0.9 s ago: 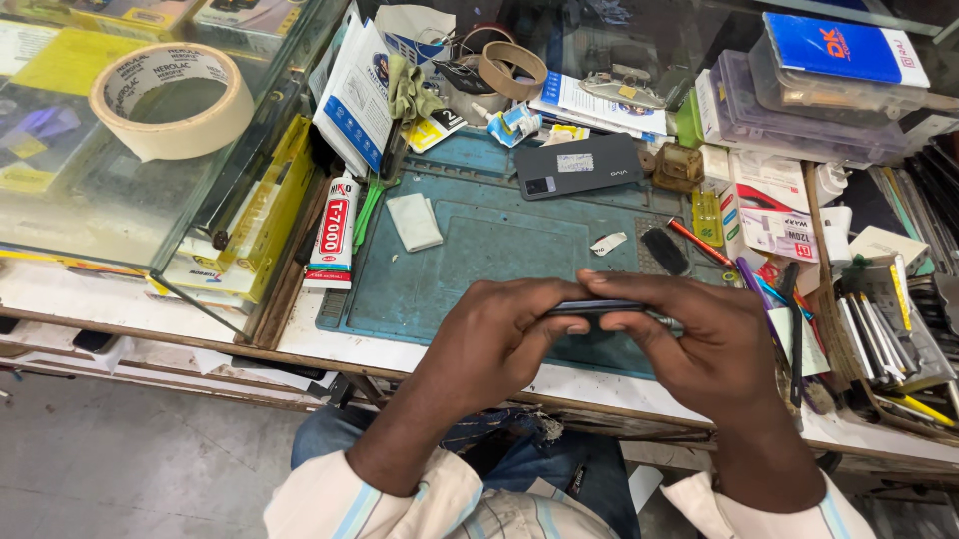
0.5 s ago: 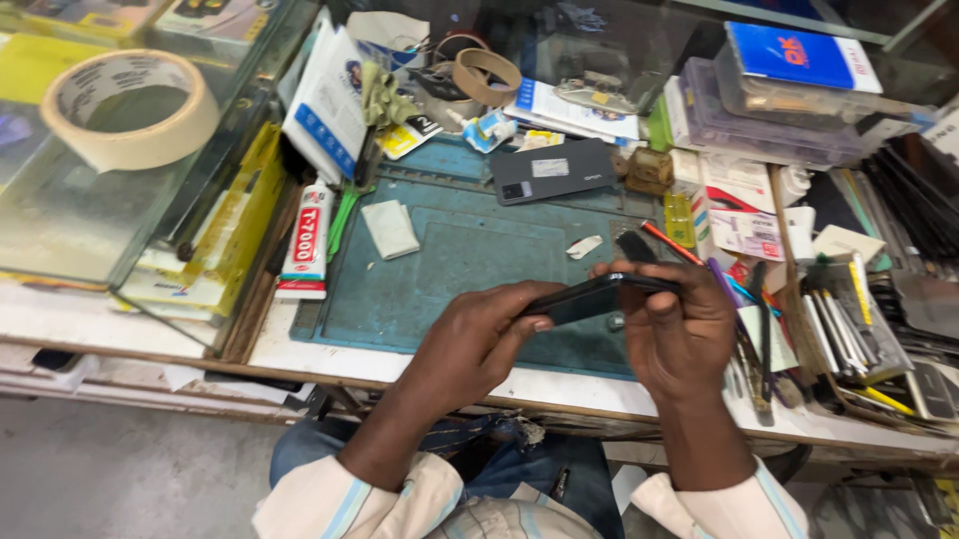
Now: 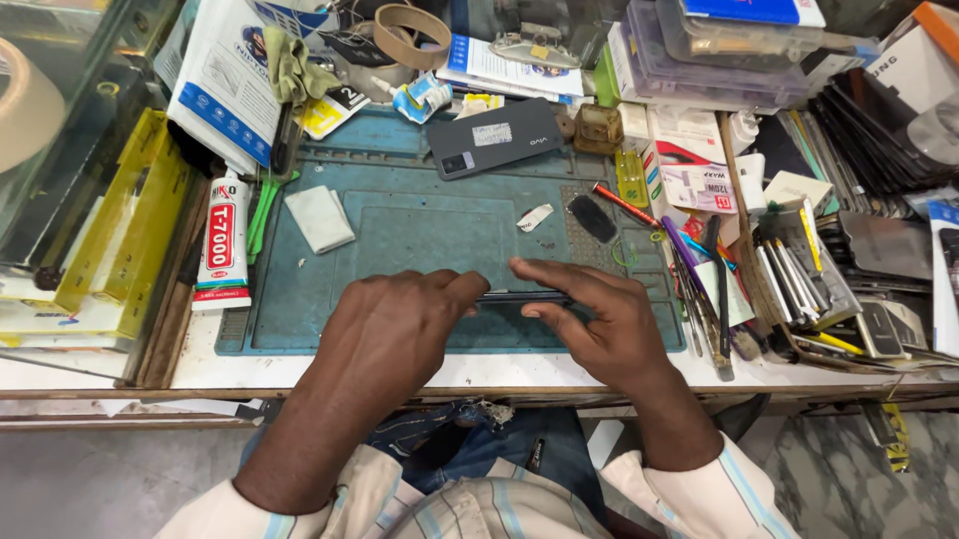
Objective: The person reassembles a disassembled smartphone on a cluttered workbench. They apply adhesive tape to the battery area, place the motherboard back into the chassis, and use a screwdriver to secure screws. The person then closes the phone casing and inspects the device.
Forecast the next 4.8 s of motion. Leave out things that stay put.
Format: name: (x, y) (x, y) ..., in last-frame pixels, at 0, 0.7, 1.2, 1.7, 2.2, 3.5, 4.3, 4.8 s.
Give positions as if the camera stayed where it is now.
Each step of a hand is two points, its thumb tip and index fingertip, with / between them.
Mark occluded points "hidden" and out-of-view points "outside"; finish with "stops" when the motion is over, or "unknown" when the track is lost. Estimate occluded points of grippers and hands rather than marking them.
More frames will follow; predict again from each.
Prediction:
dark smartphone: (509, 296) (513, 300) (511, 293) (515, 287) (488, 285) (417, 274) (483, 269) (512, 285)
left hand: (442, 310)/(464, 300) (441, 303)/(466, 298) (457, 302)/(464, 289) (469, 289)/(469, 283) (421, 301)/(436, 254) (418, 288)/(427, 272) (455, 288)/(463, 267) (493, 302)/(497, 282)
right hand: (527, 311)/(519, 262) (547, 322)/(537, 281) (544, 310)/(536, 273) (555, 293)/(547, 268) (560, 294)/(548, 273) (444, 291)/(414, 253) (517, 278)/(511, 239) (527, 300)/(522, 245)

